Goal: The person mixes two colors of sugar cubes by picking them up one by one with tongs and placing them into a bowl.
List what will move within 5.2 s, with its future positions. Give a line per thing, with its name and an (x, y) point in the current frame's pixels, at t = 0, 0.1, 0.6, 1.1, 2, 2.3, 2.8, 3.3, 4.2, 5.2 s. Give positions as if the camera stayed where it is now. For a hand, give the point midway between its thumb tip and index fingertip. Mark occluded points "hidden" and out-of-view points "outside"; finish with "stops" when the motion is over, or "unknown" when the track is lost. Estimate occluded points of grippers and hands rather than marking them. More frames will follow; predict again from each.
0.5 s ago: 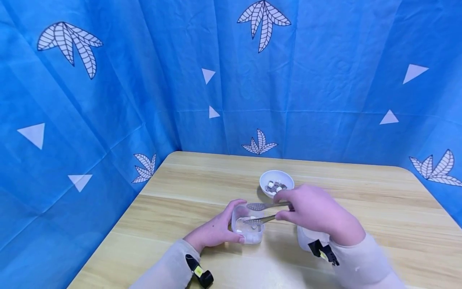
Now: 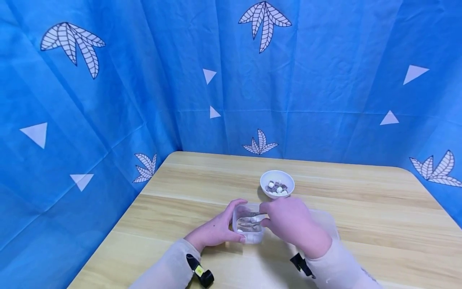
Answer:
metal tongs: (253, 218) (254, 218) (253, 219) (257, 218) (279, 187) (284, 183) (278, 187) (255, 212) (247, 212) (268, 188)
right hand: (260, 222) (259, 222) (259, 224) (262, 222) (290, 189) (294, 186) (286, 189) (263, 207) (255, 209) (280, 189)

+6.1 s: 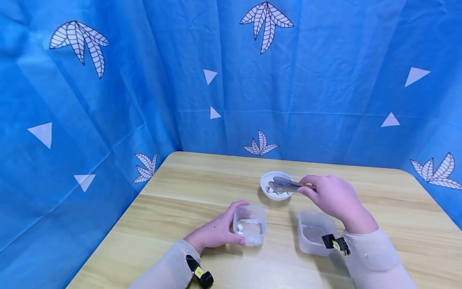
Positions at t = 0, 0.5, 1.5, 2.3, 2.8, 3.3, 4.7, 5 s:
metal tongs: (287, 185) (271, 208) (255, 218) (258, 213) (281, 186) (297, 184) (257, 222) (256, 224)
right hand: (296, 190) (279, 205) (263, 214) (267, 213) (293, 189) (305, 188) (264, 221) (262, 225)

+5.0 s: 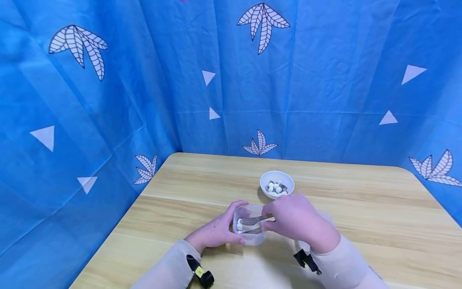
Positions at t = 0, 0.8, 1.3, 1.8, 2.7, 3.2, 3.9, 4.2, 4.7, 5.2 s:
metal tongs: (255, 224) (253, 225) (272, 194) (289, 185) (265, 206) (252, 223) (260, 208) (276, 191) (296, 183) (291, 181)
white sugar cube: hidden hidden (239, 229) (239, 229) (239, 229) (239, 229) (244, 212) (260, 192) hidden hidden
right hand: (261, 225) (262, 223) (283, 196) (298, 187) (274, 204) (259, 226) (271, 207) (287, 193) (304, 186) (301, 183)

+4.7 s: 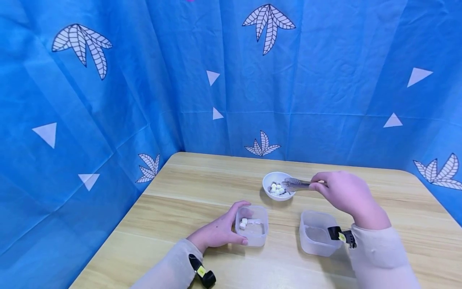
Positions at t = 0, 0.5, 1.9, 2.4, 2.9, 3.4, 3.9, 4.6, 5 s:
metal tongs: (299, 185) (294, 182) (259, 215) (274, 199) (257, 216) (259, 214) (283, 190) (304, 182) (292, 187)
right hand: (307, 187) (304, 185) (268, 215) (282, 200) (264, 218) (267, 215) (294, 190) (313, 185) (301, 190)

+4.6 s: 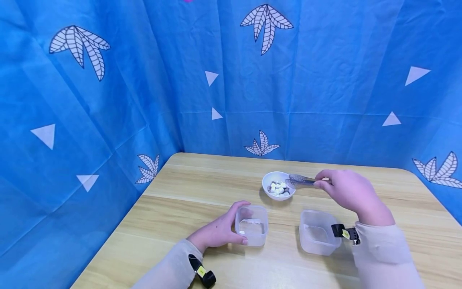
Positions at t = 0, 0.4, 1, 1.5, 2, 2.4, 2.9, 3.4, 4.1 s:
metal tongs: (303, 181) (291, 186) (258, 225) (256, 226) (258, 218) (283, 186) (303, 181) (306, 183) (323, 178)
white sugar cube: (242, 233) (242, 233) (242, 233) (241, 233) (243, 223) hidden hidden hidden hidden
right hand: (312, 184) (300, 189) (265, 225) (263, 230) (268, 219) (294, 188) (312, 184) (314, 186) (332, 186)

